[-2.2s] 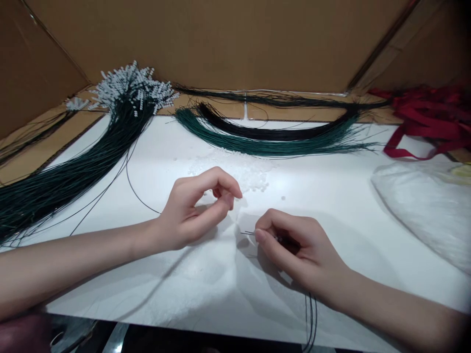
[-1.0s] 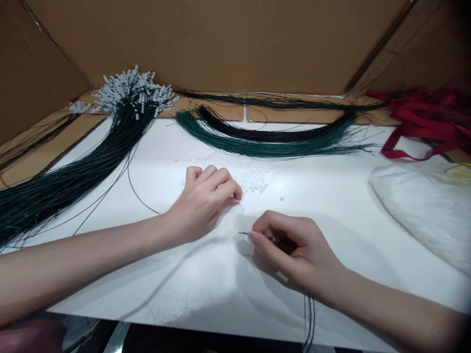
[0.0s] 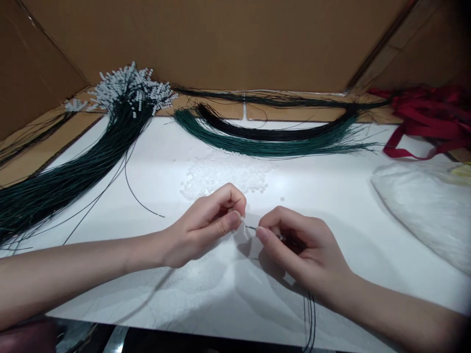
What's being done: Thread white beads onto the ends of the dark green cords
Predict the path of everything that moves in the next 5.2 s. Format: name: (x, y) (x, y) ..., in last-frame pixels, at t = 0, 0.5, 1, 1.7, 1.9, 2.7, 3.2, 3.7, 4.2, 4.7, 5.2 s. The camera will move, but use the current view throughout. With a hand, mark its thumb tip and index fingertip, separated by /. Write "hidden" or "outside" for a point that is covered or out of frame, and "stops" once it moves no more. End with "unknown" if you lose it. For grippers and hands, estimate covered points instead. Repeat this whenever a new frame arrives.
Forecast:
left hand: (245, 215)/(240, 219) (251, 217)/(245, 225) (251, 216)/(245, 224) (250, 217)/(246, 225) (250, 217)/(246, 223) (252, 216)/(246, 224) stops

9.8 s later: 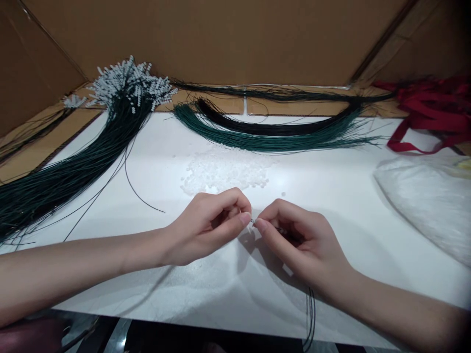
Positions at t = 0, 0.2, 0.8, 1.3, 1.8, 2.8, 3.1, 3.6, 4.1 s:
small white bead: hidden hidden hidden hidden hidden hidden (240, 197) (244, 211) (246, 217)
left hand: (252, 218)/(246, 223) (252, 220)/(246, 225) (252, 226)/(247, 228) (253, 223)/(246, 229) (252, 223)/(246, 228) (235, 193)/(238, 200) (238, 195)/(237, 195) (241, 204)/(243, 210) (244, 216)/(251, 213)
right hand: (260, 221)/(263, 238) (259, 223)/(264, 239) (263, 231)/(257, 233) (264, 234)/(257, 234) (263, 231)/(258, 240) (261, 227)/(258, 240) (260, 230)/(258, 241) (260, 229)/(257, 242) (258, 224)/(255, 236)

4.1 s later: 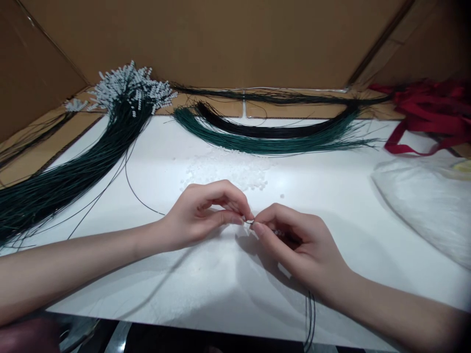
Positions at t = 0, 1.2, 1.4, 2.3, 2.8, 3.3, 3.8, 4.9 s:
small white bead: (244, 220) (244, 224) (245, 225) (248, 226) (249, 226) (250, 223) (250, 222) (254, 224)
left hand: (243, 218)/(249, 215) (245, 221)/(249, 217) (246, 223)/(249, 218) (248, 230)/(247, 221) (248, 229)/(248, 221) (244, 229)/(250, 222) (245, 227)/(251, 221) (243, 224)/(251, 219)
right hand: (256, 226)/(254, 237) (255, 228)/(254, 241) (255, 229)/(254, 241) (254, 229)/(255, 242) (254, 233)/(256, 247) (254, 229)/(255, 240) (256, 230)/(255, 239) (261, 229)/(257, 230)

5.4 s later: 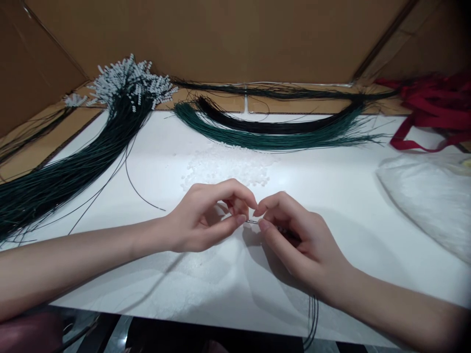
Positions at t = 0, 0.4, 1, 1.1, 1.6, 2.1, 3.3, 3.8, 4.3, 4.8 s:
left hand: (245, 218)/(255, 209) (246, 218)/(256, 206) (247, 225)/(254, 212) (246, 225)/(253, 213) (242, 229)/(251, 216) (238, 233)/(249, 219) (243, 223)/(252, 213) (232, 204)/(243, 198) (228, 193)/(241, 190) (233, 192)/(244, 192)
right hand: (264, 225)/(258, 222) (264, 225)/(260, 222) (262, 226)/(257, 223) (262, 226)/(257, 223) (259, 235)/(255, 225) (265, 238)/(256, 240) (258, 232)/(258, 242) stops

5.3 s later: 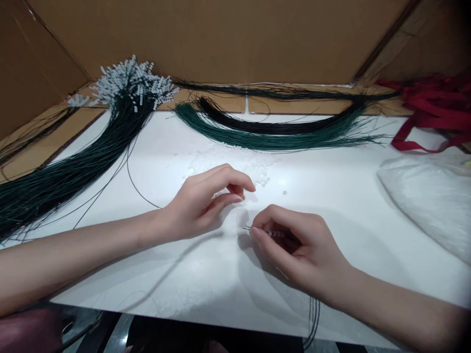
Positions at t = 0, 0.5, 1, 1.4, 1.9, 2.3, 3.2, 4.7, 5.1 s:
bunch of dark green cords: (315, 309) (313, 301) (312, 298) (311, 298) (312, 298) (313, 300) stops
small white bead: (244, 199) (247, 222) (246, 220) (246, 222) stops
left hand: (239, 203)/(252, 194) (246, 221)/(257, 204) (249, 223)/(261, 201) (249, 228)/(259, 201) (249, 230)/(259, 198) (249, 230)/(259, 200) (249, 234)/(254, 206) (249, 231)/(254, 208) (249, 228)/(254, 208)
right hand: (257, 235)/(260, 244) (260, 225)/(262, 237) (260, 225)/(263, 237) (262, 224)/(264, 237) (259, 225)/(262, 237) (259, 227)/(259, 238) (257, 225)/(260, 238) (258, 228)/(262, 241) (258, 232)/(263, 244)

